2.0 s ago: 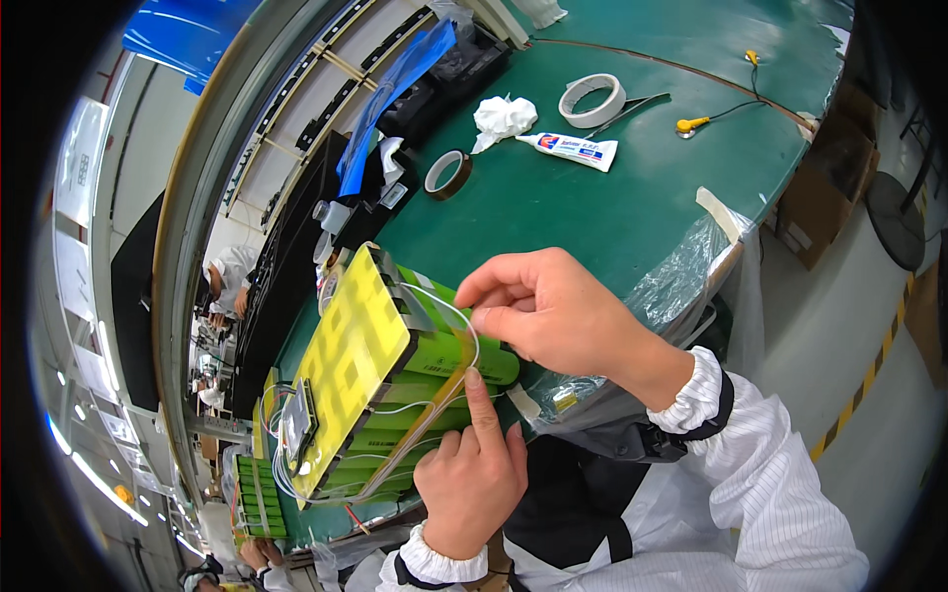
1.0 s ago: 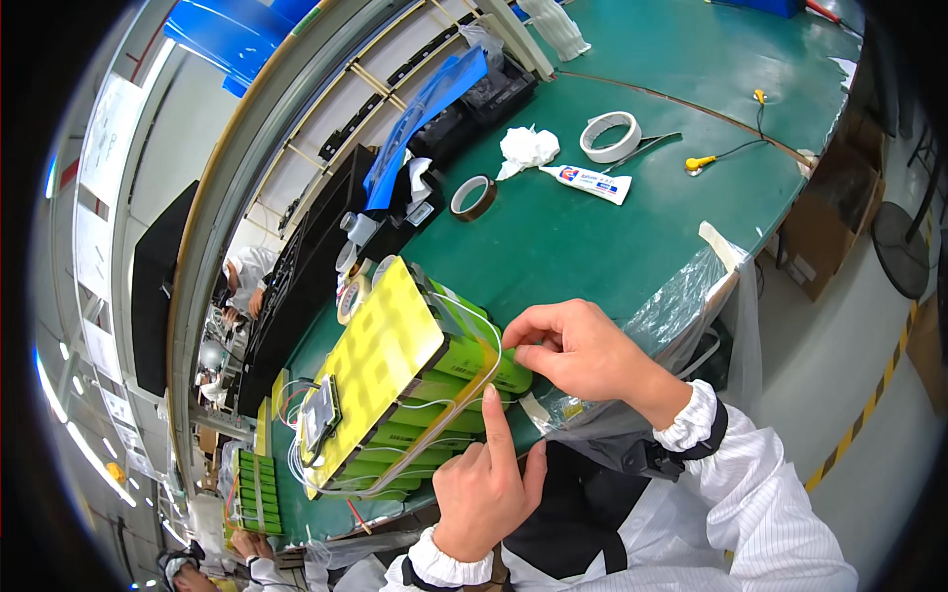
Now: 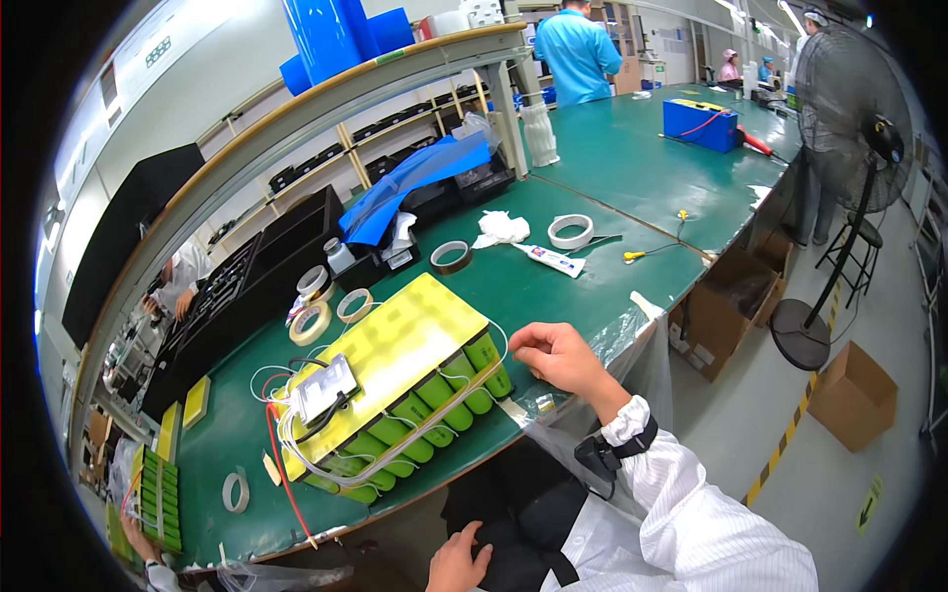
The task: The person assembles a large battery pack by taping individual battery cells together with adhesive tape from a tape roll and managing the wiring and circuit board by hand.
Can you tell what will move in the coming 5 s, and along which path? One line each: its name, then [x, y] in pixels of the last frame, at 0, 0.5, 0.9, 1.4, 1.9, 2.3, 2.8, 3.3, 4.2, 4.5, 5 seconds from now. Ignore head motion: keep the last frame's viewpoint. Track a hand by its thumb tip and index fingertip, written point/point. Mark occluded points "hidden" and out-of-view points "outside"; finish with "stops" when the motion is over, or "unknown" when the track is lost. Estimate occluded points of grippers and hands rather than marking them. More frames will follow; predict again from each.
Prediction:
left hand: [487, 545]/[477, 523] [490, 548]/[480, 527] [492, 548]/[482, 527] [501, 550]/[489, 528] [499, 558]/[488, 533] [491, 563]/[480, 539] [414, 567]/[406, 554] [346, 513]/[275, 523] [398, 454]/[282, 488] [401, 455]/[285, 484] [416, 488]/[323, 515]
right hand: [517, 353]/[509, 352] [516, 355]/[507, 353] [513, 356]/[505, 353] [539, 346]/[531, 343] [541, 341]/[532, 337] [529, 346]/[522, 342] [523, 371]/[541, 346] [438, 434]/[457, 425] [444, 433]/[481, 431] [438, 427]/[469, 428] [445, 417]/[475, 421]

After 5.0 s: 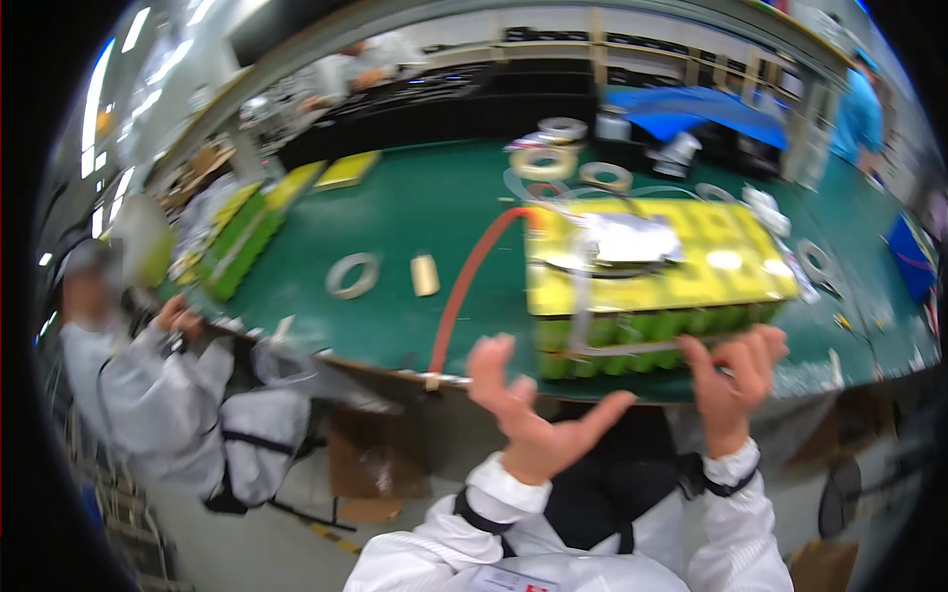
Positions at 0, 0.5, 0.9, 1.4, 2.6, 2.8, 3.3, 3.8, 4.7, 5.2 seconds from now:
roll of translucent filament tape: [353, 275] [353, 275] [354, 289] [563, 488] [661, 451] [651, 445] [636, 431] [642, 431] [628, 439] [597, 446]
left hand: [616, 394]/[521, 373] [358, 317]/[342, 290] [351, 328]/[351, 317] [511, 521]/[507, 505] [569, 341]/[539, 345] [577, 347]/[532, 345] [577, 348]/[538, 351] [554, 332]/[541, 349] [513, 355]/[496, 317] [532, 434]/[552, 421]
right hand: [682, 343]/[712, 367] [659, 407]/[685, 421] [522, 497]/[534, 487] [548, 533]/[549, 508] [646, 512]/[667, 482] [639, 504]/[657, 475] [632, 485]/[640, 467] [634, 486]/[642, 469] [622, 493]/[626, 477] [596, 501]/[597, 483]

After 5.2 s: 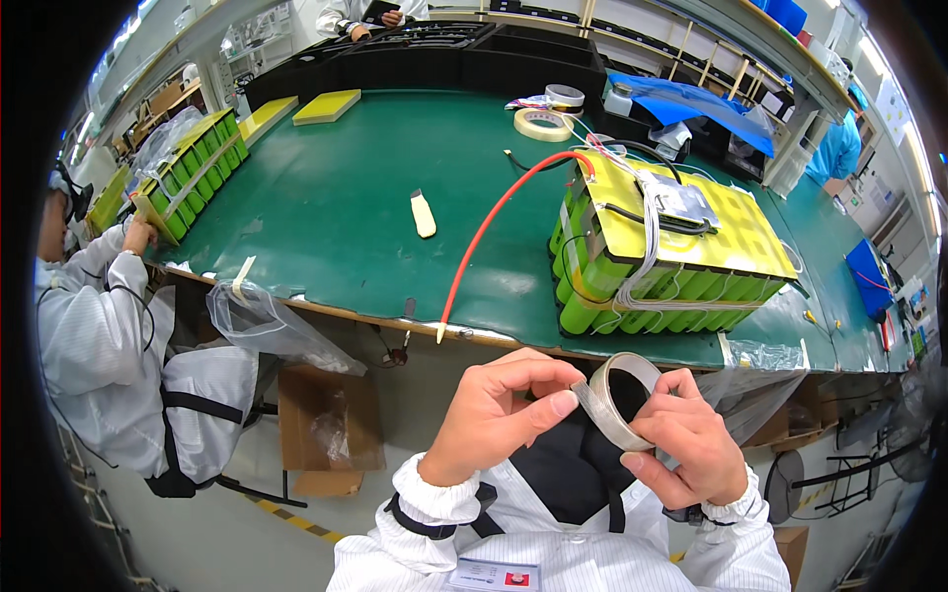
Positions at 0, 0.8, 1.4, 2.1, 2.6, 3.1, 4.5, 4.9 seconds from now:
roll of translucent filament tape: [628, 401] [646, 383] [627, 380] [587, 385] [630, 409] [637, 371] [618, 377] [619, 378]
left hand: [564, 390]/[578, 377] [583, 336]/[576, 330] [562, 338]/[553, 327] [522, 367]/[510, 366] [562, 379]/[550, 372] [560, 332]/[547, 322] [585, 308]/[574, 298] [586, 306]/[573, 298]
right hand: [624, 460]/[628, 441] [614, 423]/[638, 420] [596, 423]/[627, 422] [593, 435]/[606, 426] [621, 421]/[628, 414] [595, 392]/[637, 419] [580, 416]/[608, 419] [576, 414]/[608, 420]

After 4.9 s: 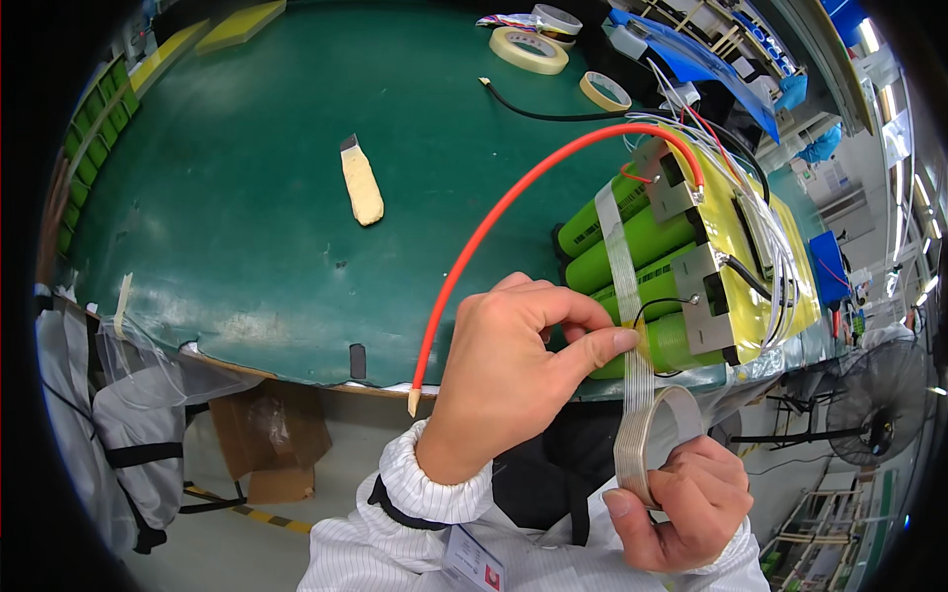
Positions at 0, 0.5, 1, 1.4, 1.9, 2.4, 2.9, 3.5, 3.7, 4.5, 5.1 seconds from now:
roll of translucent filament tape: [661, 445] [675, 443] [676, 439] [683, 435] [683, 434] [678, 429] [672, 427] [672, 427] [680, 428] [685, 432] [677, 418]
left hand: [622, 344]/[601, 328] [607, 339]/[600, 325] [626, 341]/[612, 335] [617, 348]/[603, 344] [625, 356]/[610, 347] [618, 353]/[597, 329] [607, 358]/[609, 348] [604, 350]/[600, 342] [613, 340]/[607, 338] [632, 334]/[611, 347] [606, 330]/[571, 318]
right hand: [610, 488]/[649, 495] [633, 481]/[664, 489] [637, 477]/[665, 486] [647, 477]/[672, 484] [651, 475]/[675, 484] [644, 473]/[670, 482] [636, 469]/[659, 477] [639, 471]/[663, 481] [644, 471]/[668, 479] [651, 477]/[681, 485] [636, 465]/[659, 464]

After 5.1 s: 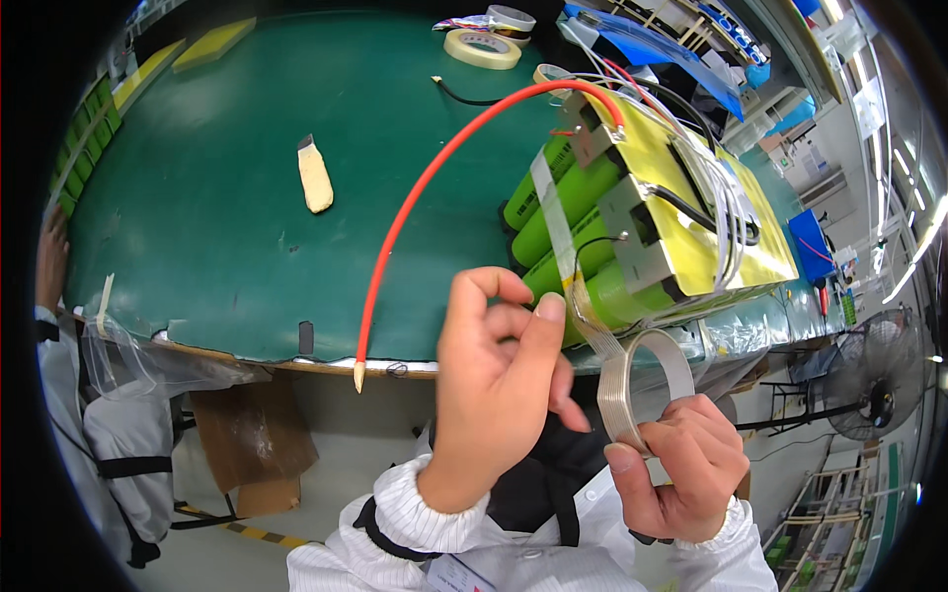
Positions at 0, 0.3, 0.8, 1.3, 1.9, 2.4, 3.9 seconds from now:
roll of translucent filament tape: [647, 391] [651, 382] [707, 375] [723, 361] [776, 332] [775, 310] [752, 283]
left hand: [555, 298]/[521, 292] [594, 333]/[530, 275] [573, 331]/[507, 272] [581, 325]/[478, 201] [522, 318]/[385, 179] [475, 310]/[296, 185] [479, 306]/[271, 178]
right hand: [608, 446]/[632, 442] [615, 430]/[642, 433] [655, 382]/[706, 425] [688, 371]/[743, 398] [744, 365]/[783, 364] [756, 329]/[777, 342] [737, 286]/[757, 298]

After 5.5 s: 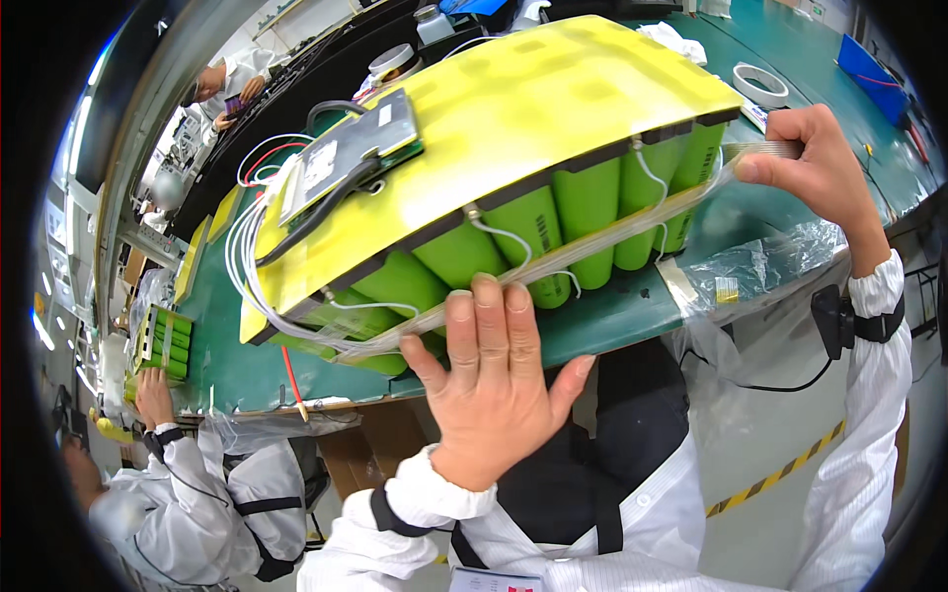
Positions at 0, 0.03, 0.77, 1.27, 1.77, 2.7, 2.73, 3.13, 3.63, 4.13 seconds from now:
roll of translucent filament tape: [770, 149] [771, 149] [739, 147] [728, 146] [724, 149] [708, 157] [707, 156] [702, 162] [684, 160] [675, 157]
left hand: [583, 366]/[496, 288] [578, 364]/[497, 285] [517, 380]/[513, 263] [588, 350]/[602, 234] [620, 344]/[647, 239] [719, 140]/[729, 104] [701, 93]/[708, 62] [677, 152]/[637, 136] [663, 154]/[620, 126] [693, 144]/[706, 100]
right hand: [736, 169]/[801, 168] [735, 169]/[800, 167] [717, 172]/[764, 166] [709, 175]/[745, 166] [711, 176]/[739, 162] [697, 190]/[726, 162] [698, 191]/[725, 161] [703, 199]/[726, 170] [687, 187]/[708, 163] [677, 187]/[697, 160]

